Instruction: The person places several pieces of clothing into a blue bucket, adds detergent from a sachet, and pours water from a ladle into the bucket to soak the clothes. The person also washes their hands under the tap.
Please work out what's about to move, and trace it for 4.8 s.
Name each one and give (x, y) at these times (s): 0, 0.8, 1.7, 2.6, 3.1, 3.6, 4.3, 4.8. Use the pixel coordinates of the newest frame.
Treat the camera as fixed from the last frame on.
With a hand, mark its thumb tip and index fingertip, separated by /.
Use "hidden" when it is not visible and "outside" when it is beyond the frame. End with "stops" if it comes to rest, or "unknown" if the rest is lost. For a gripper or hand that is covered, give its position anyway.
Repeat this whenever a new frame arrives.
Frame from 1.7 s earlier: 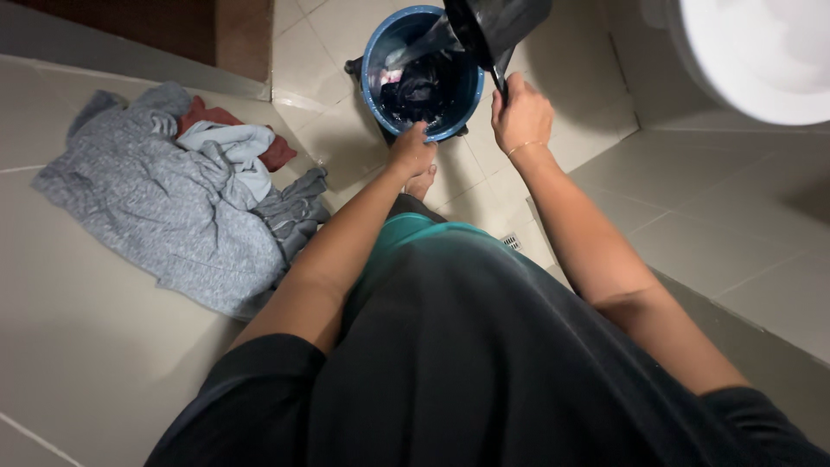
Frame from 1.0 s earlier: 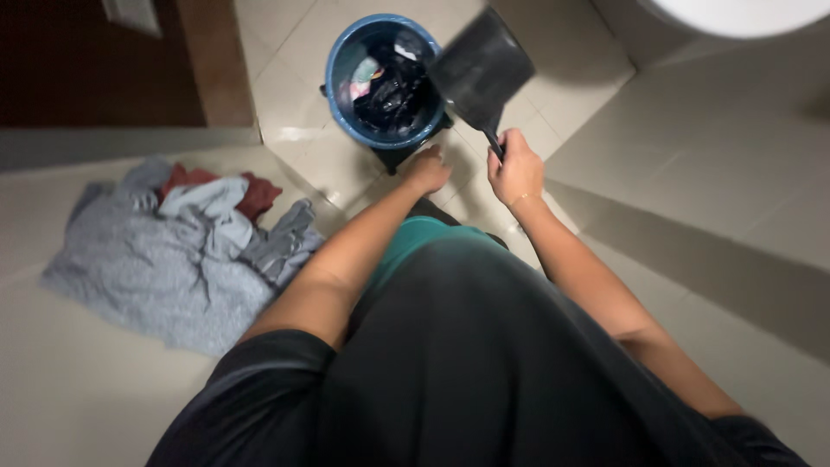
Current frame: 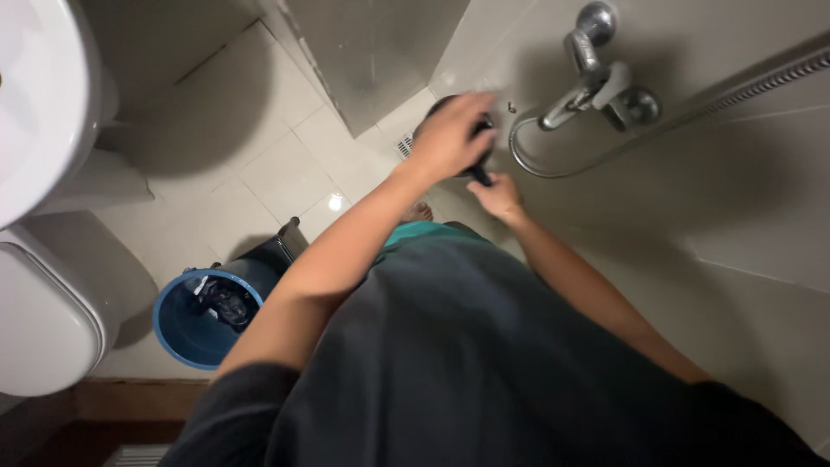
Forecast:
black plastic water ladle: (456, 132) (508, 152) (498, 144) (508, 150) (510, 142) (522, 130) (498, 144) (493, 159)
left hand: (485, 140)/(488, 100) (623, 103)/(638, 86) (489, 184)/(475, 202) (494, 217)/(484, 196) (500, 205)/(486, 183) (517, 190)/(502, 180) (478, 209)/(475, 197) (471, 219)/(468, 203)
right hand: (470, 187)/(478, 188) (514, 194)/(523, 193) (473, 189)/(468, 198) (475, 184)/(467, 194) (474, 176)/(468, 181) (482, 170)/(479, 176) (458, 179)/(452, 185) (453, 192)/(450, 196)

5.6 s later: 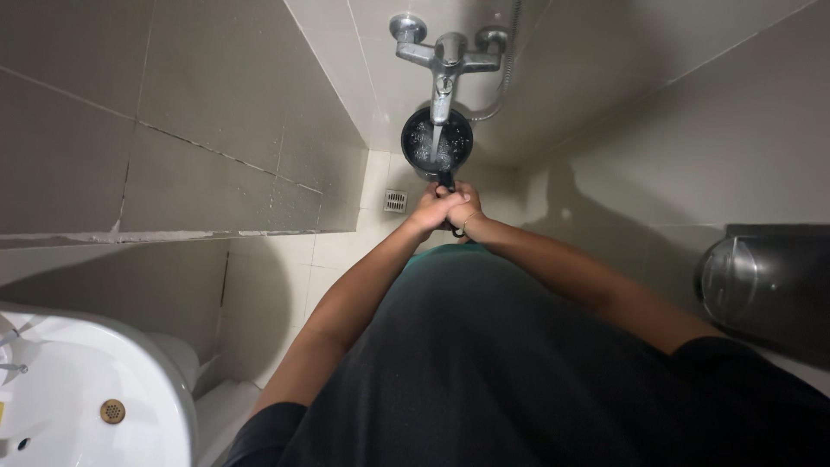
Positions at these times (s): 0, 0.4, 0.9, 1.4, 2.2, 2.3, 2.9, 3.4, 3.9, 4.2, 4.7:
black plastic water ladle: (436, 141) (432, 153) (434, 176) (438, 172) (444, 133) (443, 135) (434, 165) (435, 181) (435, 168) (434, 148) (442, 144)
left hand: (466, 195)/(451, 184) (458, 209)/(445, 198) (457, 233)/(445, 221) (462, 231)/(451, 218) (483, 185)/(466, 173) (482, 187)/(468, 175) (470, 222)/(458, 210) (464, 240)/(454, 226) (467, 227)/(458, 213) (471, 206)/(460, 192) (438, 147)/(426, 146)
right hand: (437, 185)/(438, 191) (431, 198)/(432, 202) (431, 220)/(437, 223) (436, 217)/(439, 222) (452, 178)/(454, 188) (451, 179)/(454, 189) (440, 212)/(443, 219) (436, 225)/(439, 232) (439, 213)/(443, 221) (442, 197)/(444, 203) (449, 195)/(452, 201)

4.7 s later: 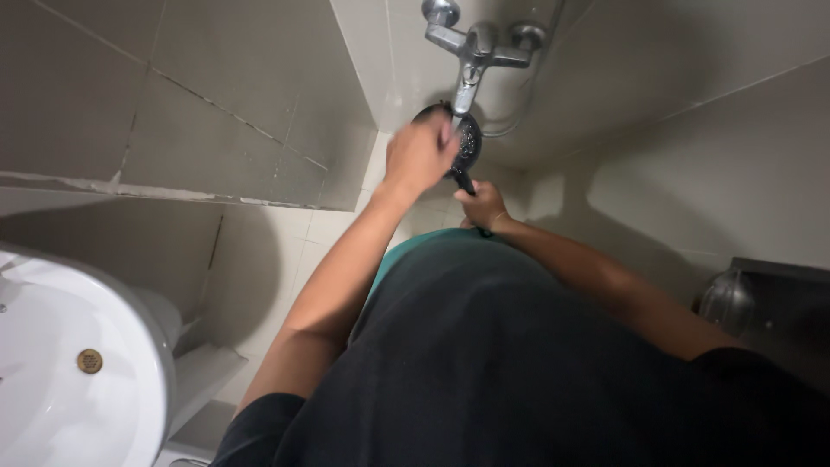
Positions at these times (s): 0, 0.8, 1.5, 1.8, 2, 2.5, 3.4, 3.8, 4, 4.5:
black plastic water ladle: (456, 139) (441, 162) (344, 218) (312, 278) (309, 331) (313, 427) (316, 447) (308, 466) outside outside
left hand: (455, 142)/(442, 140) (403, 148)/(401, 102) (355, 252)/(362, 261) (341, 300)/(352, 303) (343, 338)/(354, 337) (348, 402)/(356, 398) (350, 402)/(356, 396) (348, 423)/(349, 417) (349, 428)/(349, 422) (358, 413)/(357, 409)
right hand: (457, 192)/(459, 198) (450, 213)/(452, 220) (395, 229)/(399, 228) (361, 265)/(370, 262) (349, 307)/(360, 300) (342, 398)/(350, 388) (340, 425)/(343, 411) (334, 440)/(326, 428) (320, 446)/(312, 439) outside

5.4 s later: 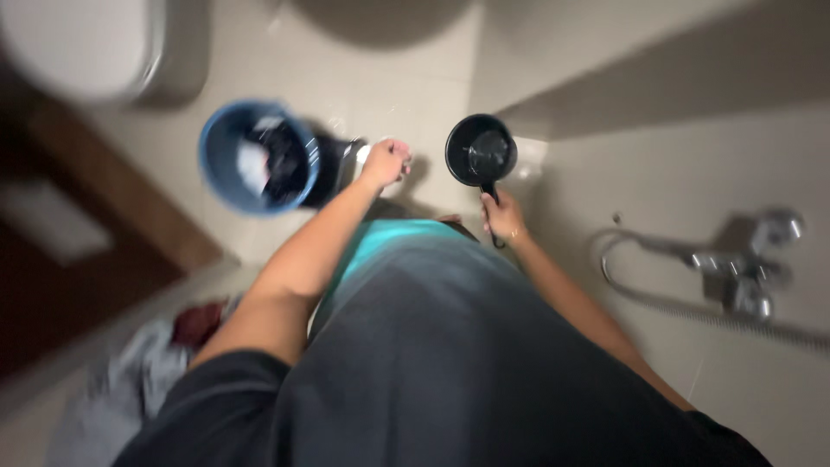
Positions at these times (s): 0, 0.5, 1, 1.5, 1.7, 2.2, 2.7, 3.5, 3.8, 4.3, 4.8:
black plastic water ladle: (481, 150) (601, 208) (604, 243) (613, 245) (614, 242) (605, 238) (600, 228) (585, 233) (589, 237) stops
chrome faucet lever: (739, 269) (739, 269) (768, 278) (740, 270) stops
left hand: (408, 156)/(410, 153) (602, 209)/(610, 185) (771, 297)/(806, 292) (686, 224)/(698, 214) (618, 215)/(610, 202) (592, 217)/(583, 212) (582, 221)/(569, 211) (564, 237)/(551, 233) stops
right hand: (483, 196)/(482, 205) (571, 245)/(571, 256) (575, 266)/(568, 273) (574, 257)/(559, 265) (576, 254)/(560, 263) (565, 256)/(557, 267) (579, 265)/(578, 275) (573, 272)/(575, 271) (576, 275)/(576, 275) (580, 274)/(581, 277) (584, 276)/(584, 279)

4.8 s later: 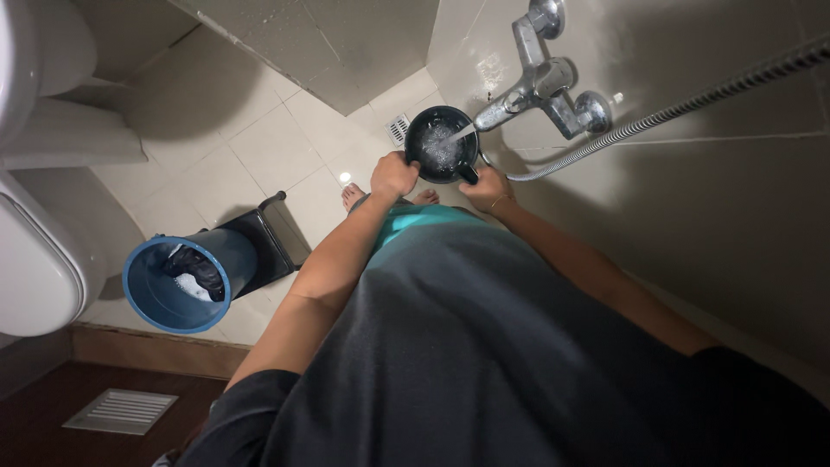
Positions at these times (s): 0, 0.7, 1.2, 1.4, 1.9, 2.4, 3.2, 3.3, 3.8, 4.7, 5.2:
left hand: (415, 163)/(407, 166) (416, 164)/(408, 167) (415, 164)/(409, 167) (416, 165)/(408, 168) (415, 164)/(408, 167) (415, 164)/(407, 166) (412, 162)/(403, 165) (412, 162)/(403, 165) (413, 162)/(404, 164) (412, 160)/(403, 160) (436, 104)/(432, 91)

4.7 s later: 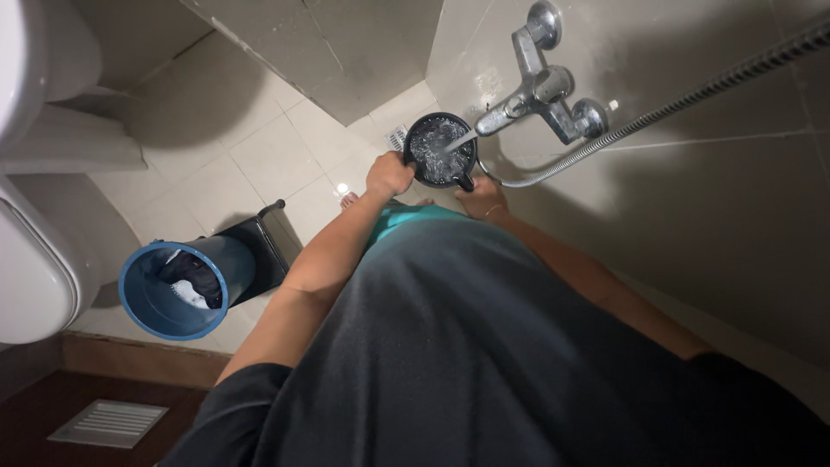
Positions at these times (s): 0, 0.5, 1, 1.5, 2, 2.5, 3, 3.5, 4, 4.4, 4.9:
black plastic water ladle: (440, 150) (448, 146) (452, 157) (453, 162) (408, 150) (245, 216) (147, 278) (45, 289) (18, 335) (126, 259) (280, 181)
left hand: (413, 165)/(404, 166) (439, 110)/(435, 97) (534, 105)/(563, 78) (514, 113)/(542, 88) (335, 179)/(331, 167) (244, 254)/(251, 253) (192, 303)/(188, 301) (179, 314)/(172, 314) (189, 314)/(180, 316) (217, 295)/(213, 294) (250, 219)/(248, 212)
right hand: (458, 194)/(463, 194) (463, 190)/(469, 192) (462, 192)/(467, 195) (462, 192)/(468, 193) (430, 188)/(439, 187) (284, 237)/(296, 230) (183, 278)/(199, 267) (121, 283)/(102, 277) (81, 299)/(26, 307) (191, 266)/(179, 258) (315, 211)/(330, 208)

